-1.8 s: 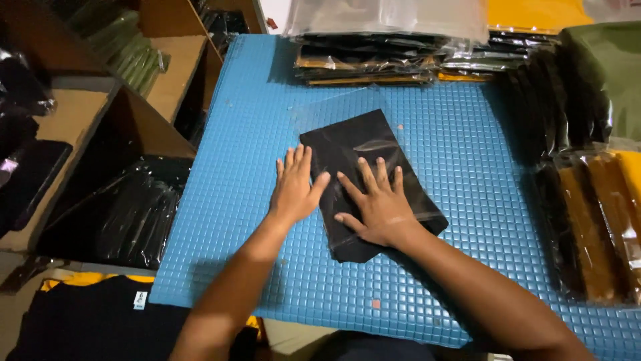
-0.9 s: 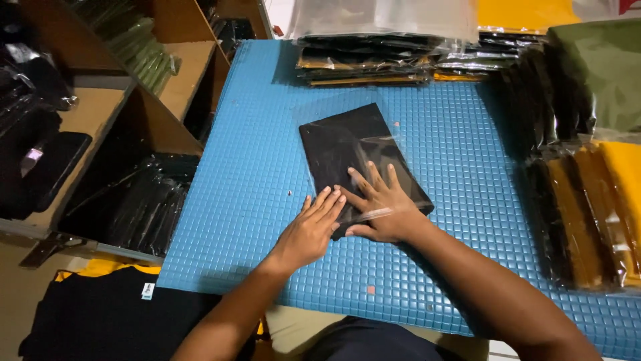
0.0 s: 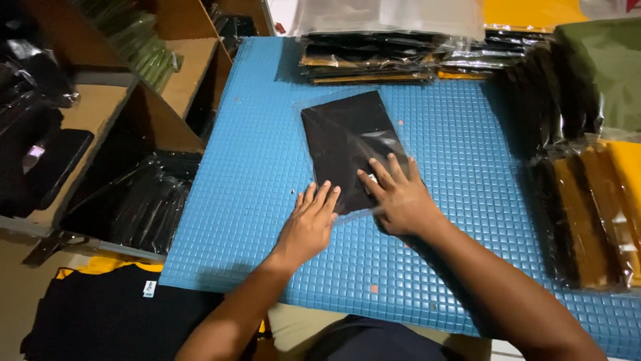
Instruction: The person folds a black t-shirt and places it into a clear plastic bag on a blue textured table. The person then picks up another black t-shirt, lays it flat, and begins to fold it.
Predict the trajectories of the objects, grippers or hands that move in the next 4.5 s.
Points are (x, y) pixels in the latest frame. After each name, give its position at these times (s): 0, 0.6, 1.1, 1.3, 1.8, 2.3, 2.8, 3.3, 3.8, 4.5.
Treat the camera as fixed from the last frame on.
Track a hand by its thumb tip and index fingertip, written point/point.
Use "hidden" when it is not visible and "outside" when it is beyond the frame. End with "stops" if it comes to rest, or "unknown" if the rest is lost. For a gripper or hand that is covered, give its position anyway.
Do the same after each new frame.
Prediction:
folded black t-shirt: (356, 151) (360, 169) (354, 163) (355, 163) (353, 154) (348, 152) stops
clear plastic bag: (354, 151) (360, 169) (354, 163) (355, 163) (353, 158) (349, 158) (352, 162) stops
left hand: (334, 215)/(338, 189) (332, 235)/(341, 213) (333, 234)/(339, 211) (330, 232)/(335, 210) (327, 231)/(334, 208) (331, 232)/(334, 209) (318, 225)/(324, 207) (319, 225)/(319, 221) (327, 226)/(321, 204) (336, 233)/(343, 202)
right hand: (380, 216)/(360, 173) (382, 224)/(368, 196) (373, 218)/(371, 176) (370, 220)/(365, 181) (355, 212)/(334, 179) (362, 204)/(346, 167) (370, 202)/(363, 186) (333, 211)/(334, 204) (336, 215)/(351, 170) (342, 217)/(328, 180)

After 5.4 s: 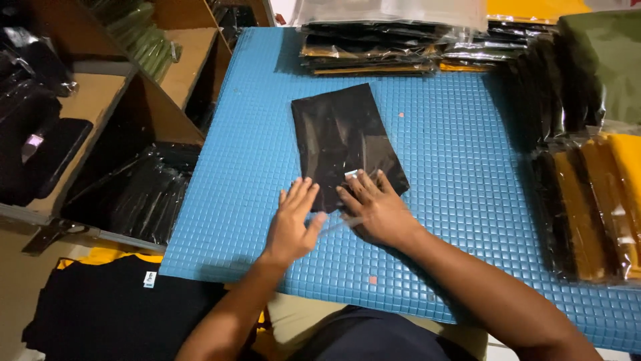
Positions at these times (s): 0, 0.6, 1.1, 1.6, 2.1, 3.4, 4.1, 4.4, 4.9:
folded black t-shirt: (347, 146) (347, 146) (347, 148) (350, 154) (353, 160) (351, 157) (351, 154) (349, 156) (321, 151)
clear plastic bag: (348, 153) (349, 154) (349, 156) (352, 163) (355, 169) (353, 166) (353, 165) (351, 166) (322, 161)
left hand: (326, 215)/(318, 186) (310, 195)/(311, 180) (318, 186)/(315, 172) (348, 166)/(334, 140) (347, 122)/(345, 101) (325, 163)/(309, 136) (338, 181)/(330, 176) (319, 173)/(294, 161) (317, 124)/(313, 129)
right hand: (344, 217)/(339, 191) (343, 201)/(341, 196) (378, 217)/(383, 205) (356, 198)/(362, 148) (351, 129)/(346, 107) (373, 163)/(378, 125) (361, 212)/(364, 154) (362, 180)/(374, 146) (336, 176)/(339, 148)

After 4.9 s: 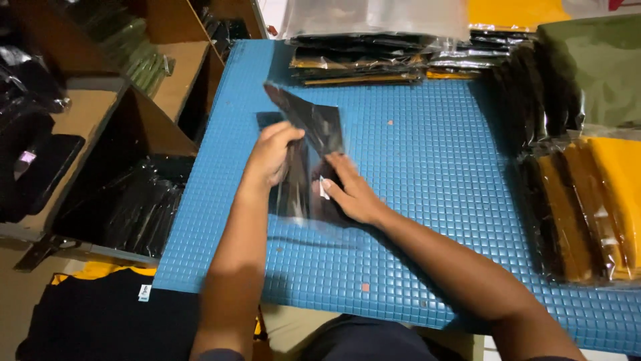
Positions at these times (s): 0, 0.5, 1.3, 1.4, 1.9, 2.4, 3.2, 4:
folded black t-shirt: (309, 160) (356, 177) stops
clear plastic bag: (309, 169) (356, 189) stops
left hand: (303, 134)/(300, 139) (411, 192)/(395, 201) (341, 139)/(324, 116) (353, 143)/(346, 114) (335, 170)/(320, 140) (337, 226)/(331, 185) (353, 159)/(358, 134) (333, 144)/(308, 124)
right hand: (324, 184)/(326, 156) (398, 151)/(403, 147) (383, 148)/(411, 122) (376, 144)/(394, 115) (380, 163)/(397, 128) (368, 238)/(368, 178) (352, 153)/(356, 128) (389, 142)/(411, 117)

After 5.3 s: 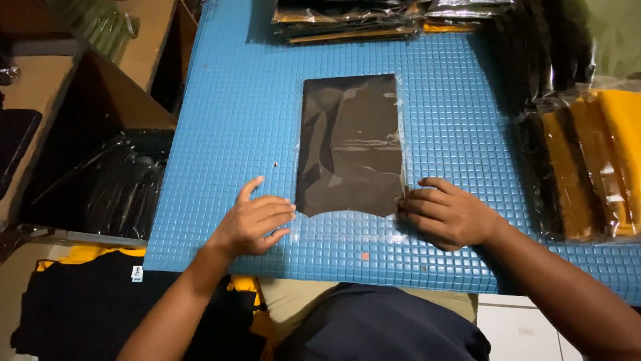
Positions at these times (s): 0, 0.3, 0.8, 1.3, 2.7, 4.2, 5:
folded black t-shirt: (352, 144) (350, 142) (354, 142) (354, 146) (373, 163) outside outside
clear plastic bag: (352, 155) (350, 153) (354, 150) (354, 150) (382, 163) outside outside
left hand: (291, 229)/(293, 219) (298, 231)/(299, 224) (306, 231)/(302, 230) (304, 224)/(303, 228) (266, 126)/(263, 111) (616, 94)/(611, 91) (636, 111)/(586, 59)
right hand: (418, 232)/(402, 218) (404, 230)/(406, 225) (413, 225)/(423, 225) (398, 233)/(402, 214) (453, 154)/(460, 150) outside outside

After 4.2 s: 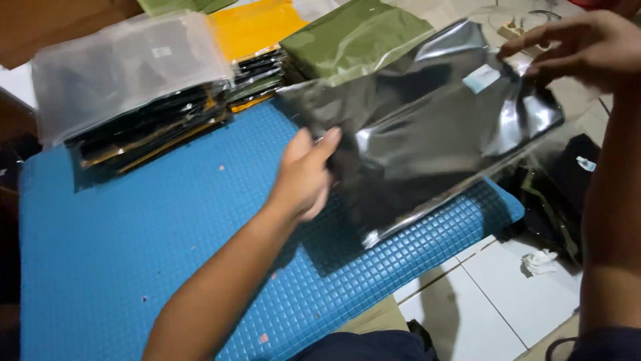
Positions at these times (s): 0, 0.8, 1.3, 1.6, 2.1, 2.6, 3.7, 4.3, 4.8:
folded black t-shirt: (426, 128) (439, 114) (444, 112) (440, 118) (437, 117) (353, 160) hidden hidden hidden
clear plastic bag: (431, 126) (444, 113) (449, 110) (445, 116) (441, 115) (353, 160) hidden hidden hidden
left hand: (335, 132)/(336, 128) (373, 125)/(330, 103) (422, 153)/(381, 109) (425, 160)/(378, 109) (423, 175)/(374, 119) (295, 265)/(281, 224) outside outside outside
right hand: (530, 70)/(511, 56) (435, 118)/(421, 70) (423, 125)/(411, 93) (449, 111)/(444, 79) (409, 136)/(399, 101) (295, 265)/(258, 230) outside/(125, 351) outside/(120, 353) outside

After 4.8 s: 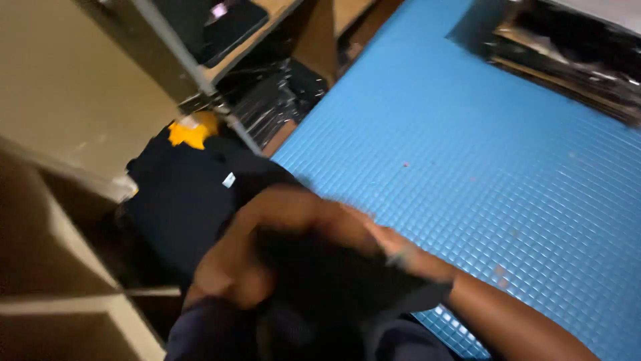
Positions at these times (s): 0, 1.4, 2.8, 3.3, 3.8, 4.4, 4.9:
loose black t-shirt: (335, 286) (509, 215) (550, 200) (474, 210) (464, 193) (491, 214) (518, 226)
left hand: (310, 342)/(326, 320) (432, 126)/(440, 75) (348, 203)/(397, 214) (399, 126)/(383, 105) (362, 83)/(349, 78) (419, 131)/(418, 110) (433, 149)/(425, 109)
right hand: (365, 250)/(369, 192) (523, 232)/(525, 219) (505, 271)/(510, 260) (505, 162)/(525, 144) (490, 138)/(507, 121) (587, 202)/(607, 199) (608, 171)/outside

